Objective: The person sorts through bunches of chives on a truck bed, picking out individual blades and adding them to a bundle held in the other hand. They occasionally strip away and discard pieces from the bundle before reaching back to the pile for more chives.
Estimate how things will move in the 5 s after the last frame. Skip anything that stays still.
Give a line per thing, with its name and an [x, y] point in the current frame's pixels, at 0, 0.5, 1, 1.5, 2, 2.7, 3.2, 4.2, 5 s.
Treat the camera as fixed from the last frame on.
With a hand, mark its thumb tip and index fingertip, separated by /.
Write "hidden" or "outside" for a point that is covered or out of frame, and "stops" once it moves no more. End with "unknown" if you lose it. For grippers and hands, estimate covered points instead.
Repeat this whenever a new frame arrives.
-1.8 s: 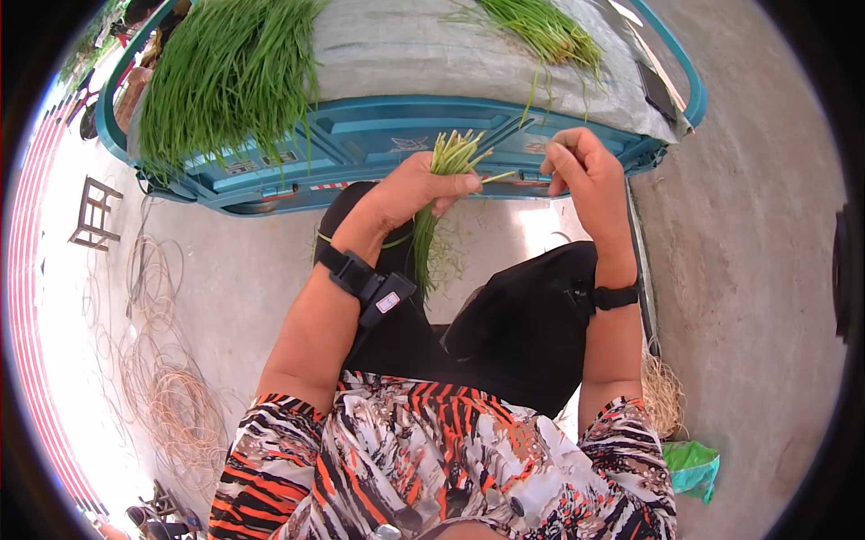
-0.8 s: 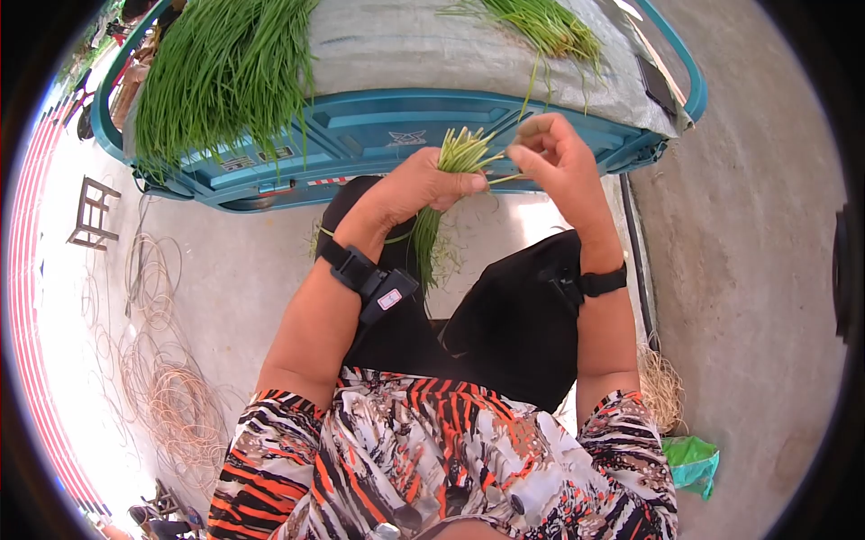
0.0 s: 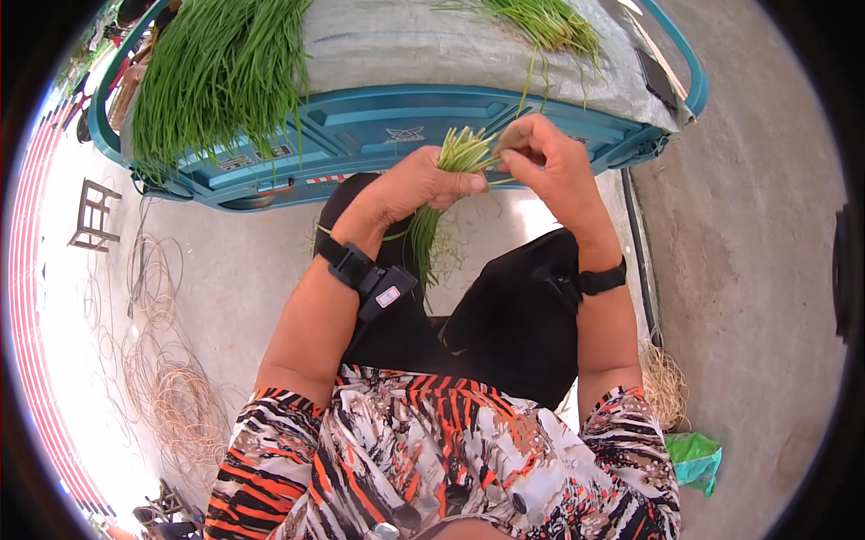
bundle of green chives: [435, 202] [432, 184] [416, 181] [376, 182] [371, 183] [409, 205] [433, 212] [418, 190] [440, 198]
single chive stalk: [492, 181] [459, 168] [470, 163] [430, 153] [431, 158] hidden hidden hidden hidden
single chive stalk: hidden hidden hidden hidden hidden hidden hidden [567, 49] [470, 196]
left hand: [485, 183]/[473, 185] [461, 133]/[468, 137] [405, 110]/[413, 102] [332, 111]/[335, 104] [322, 114]/[324, 109] [430, 138]/[440, 147] [473, 161]/[476, 174] [433, 124]/[446, 136] [479, 155]/[486, 165]
right hand: [509, 156]/[511, 142] [509, 135]/[494, 132] [486, 174]/[478, 188] [511, 191]/[504, 206] [535, 207]/[521, 213] [559, 102]/[557, 90] [539, 46]/[550, 50] [618, 74]/[613, 74] [540, 141]/[535, 144]

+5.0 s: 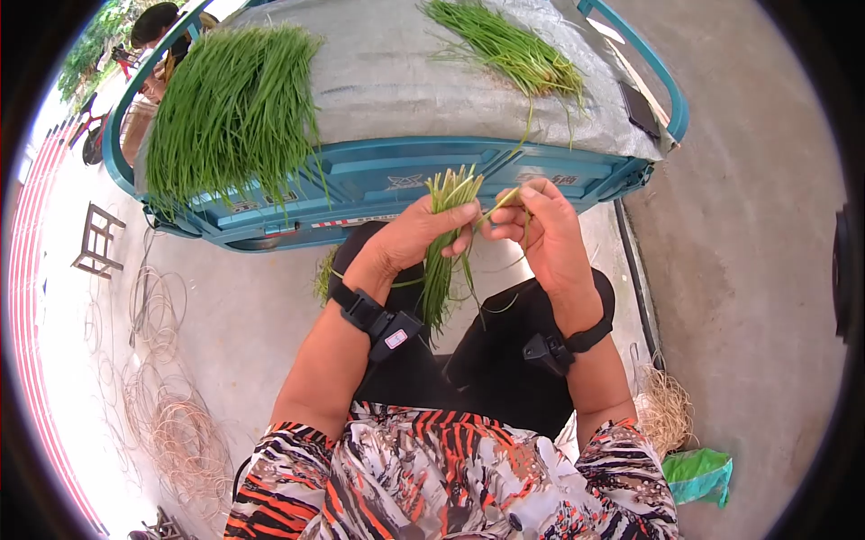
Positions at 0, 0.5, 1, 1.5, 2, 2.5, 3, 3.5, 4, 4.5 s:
bundle of green chives: [441, 246] [435, 249] [436, 251] [436, 258] [426, 242] [413, 237] [400, 235] stops
single chive stalk: [468, 243] [463, 248] [463, 254] [461, 274] [488, 251] [468, 244] [456, 237] [441, 227] [440, 220] [427, 203]
left hand: [475, 205]/[481, 214] [473, 212]/[477, 214] [475, 212]/[479, 218] [477, 221]/[478, 228] [437, 175]/[445, 177] [399, 164]/[407, 162] [366, 159]/[377, 156] [346, 160]/[354, 158] stops
right hand: [529, 190]/[524, 192] [556, 183]/[550, 185] [506, 206]/[507, 199] [546, 180]/[537, 184] [480, 228]/[470, 234] [480, 244]/[478, 252] [483, 255]/[481, 262] [486, 268]/[483, 273] [496, 262]/[487, 261] [480, 257]/[475, 264]

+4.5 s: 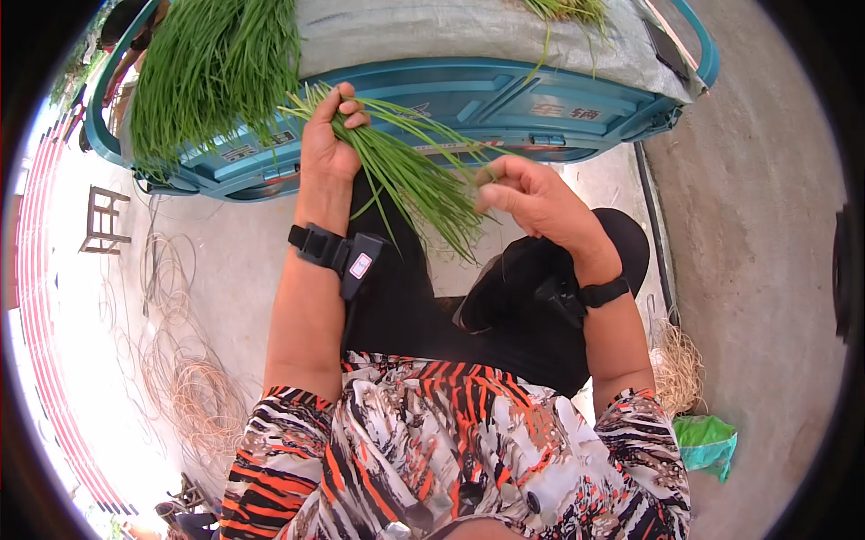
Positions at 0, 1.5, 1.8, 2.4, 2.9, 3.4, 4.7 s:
bundle of green chives: [395, 165] [429, 173] [429, 173] [445, 184] [470, 203] [488, 197] [449, 143]
single chive stalk: hidden hidden outside [526, 197] [492, 193] [513, 200] [496, 93]
left hand: [332, 89]/[339, 87] [437, 97]/[444, 104] [434, 89]/[441, 98] [461, 96]/[472, 106] [500, 125]/[517, 152] [535, 140]/[528, 146] [435, 48]/[445, 51]
right hand: [490, 185]/[485, 195] [579, 18]/[589, 6] [599, 10]/[587, 16] [652, 100]/[636, 131] [539, 118]/[536, 134] [559, 128]/[553, 132] [543, 160]/[526, 156]

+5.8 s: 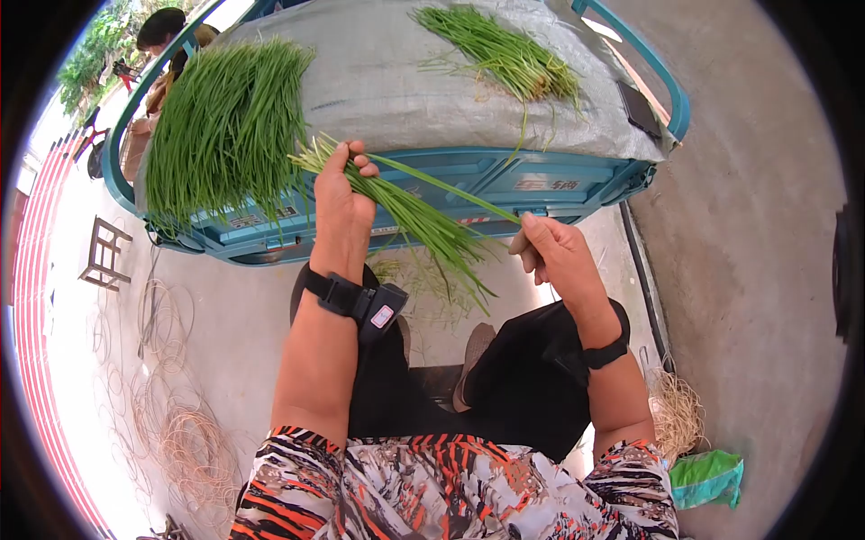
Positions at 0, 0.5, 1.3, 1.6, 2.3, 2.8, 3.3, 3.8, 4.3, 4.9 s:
bundle of green chives: [397, 205] [398, 214] [438, 237] [436, 240] [424, 234] [428, 249] [431, 247] [428, 233] [408, 221] [403, 217]
single chive stalk: [443, 186] [411, 175] hidden hidden hidden hidden hidden hidden hidden hidden
single chive stalk: hidden hidden hidden hidden [560, 157] [466, 239] [463, 255] [477, 234] [481, 200] [461, 200]
left hand: [342, 145]/[347, 144] [354, 147]/[363, 145] [438, 157]/[444, 165] [431, 157]/[438, 164] [420, 156]/[416, 164] [470, 186]/[483, 197] [480, 191]/[473, 208] [427, 149]/[439, 159] [362, 138]/[373, 138] [345, 139]/[358, 135]
right hand: [529, 216]/[517, 253] [533, 208]/[540, 192] [518, 96]/[529, 97] [536, 93]/[540, 97] [679, 125]/[652, 130] [508, 148]/[507, 168] [498, 168]/[499, 180] [466, 227]/[461, 237] [509, 213]/[486, 229] [524, 237]/[502, 242]

